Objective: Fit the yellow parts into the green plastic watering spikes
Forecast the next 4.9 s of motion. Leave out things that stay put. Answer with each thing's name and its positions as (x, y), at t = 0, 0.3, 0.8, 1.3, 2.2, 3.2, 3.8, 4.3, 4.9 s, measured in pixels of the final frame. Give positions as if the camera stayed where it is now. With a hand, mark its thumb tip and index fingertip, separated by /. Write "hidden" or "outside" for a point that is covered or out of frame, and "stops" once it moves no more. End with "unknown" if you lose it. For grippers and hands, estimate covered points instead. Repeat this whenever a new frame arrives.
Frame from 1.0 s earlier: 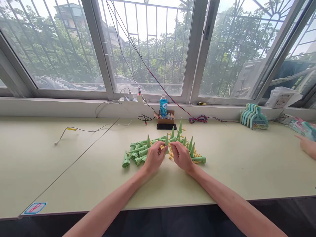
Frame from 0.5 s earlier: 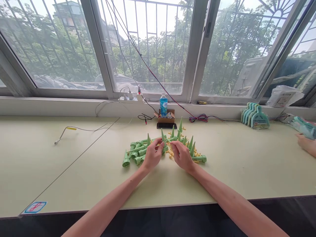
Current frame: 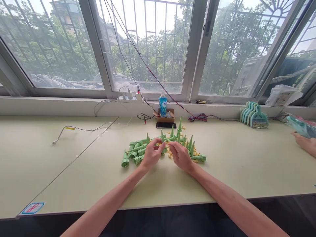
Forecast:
right hand: (172, 147)/(167, 147) (173, 145)/(169, 145) (173, 146)/(168, 146) (172, 146)/(168, 146) (168, 148)/(167, 146) (169, 147)/(169, 148) (169, 148)/(167, 149) (170, 147)/(172, 154) (169, 148)/(170, 153)

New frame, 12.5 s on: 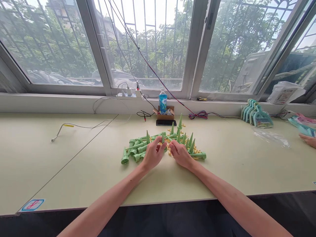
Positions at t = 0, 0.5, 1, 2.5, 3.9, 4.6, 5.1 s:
right hand: (170, 144)/(172, 150) (170, 144)/(173, 151) (170, 144)/(174, 152) (170, 144)/(173, 151) (170, 144)/(173, 152) (168, 146)/(168, 143) (168, 147)/(168, 146)

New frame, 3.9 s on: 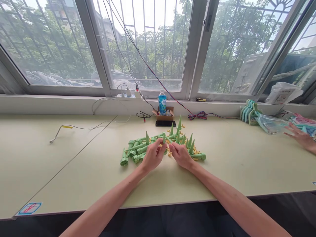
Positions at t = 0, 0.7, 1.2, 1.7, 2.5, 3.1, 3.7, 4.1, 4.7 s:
right hand: (170, 145)/(173, 153) (168, 147)/(168, 144) (167, 148)/(168, 147) (167, 147)/(171, 152) (168, 146)/(170, 152) (168, 146)/(170, 151) (169, 145)/(172, 154) (168, 146)/(168, 148) (168, 146)/(168, 150)

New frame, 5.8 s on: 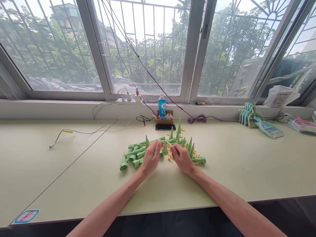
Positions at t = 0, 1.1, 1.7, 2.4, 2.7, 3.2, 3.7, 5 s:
green plastic watering spike: (165, 149) (168, 152) (169, 158) (168, 157) (167, 154) (168, 149) stops
left hand: (161, 143)/(164, 148) (167, 147)/(167, 147) (170, 153)/(167, 148) (169, 152)/(167, 146) (169, 152)/(167, 146) (165, 146)/(165, 145) (162, 141)/(166, 148) (170, 155)/(170, 145)

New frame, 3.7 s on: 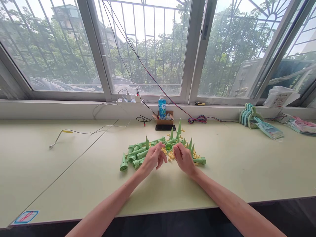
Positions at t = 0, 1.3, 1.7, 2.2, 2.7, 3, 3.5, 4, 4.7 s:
green plastic watering spike: (168, 147) (168, 148) (167, 146) (168, 149) (168, 151) (170, 153) (169, 155) (170, 154) (170, 148)
left hand: (162, 142)/(166, 149) (170, 155)/(170, 145) (169, 152)/(165, 139) (165, 144)/(167, 151) (168, 147)/(168, 149) (169, 148)/(166, 147) (169, 151)/(165, 146) (170, 156)/(168, 149) (163, 143)/(166, 148)

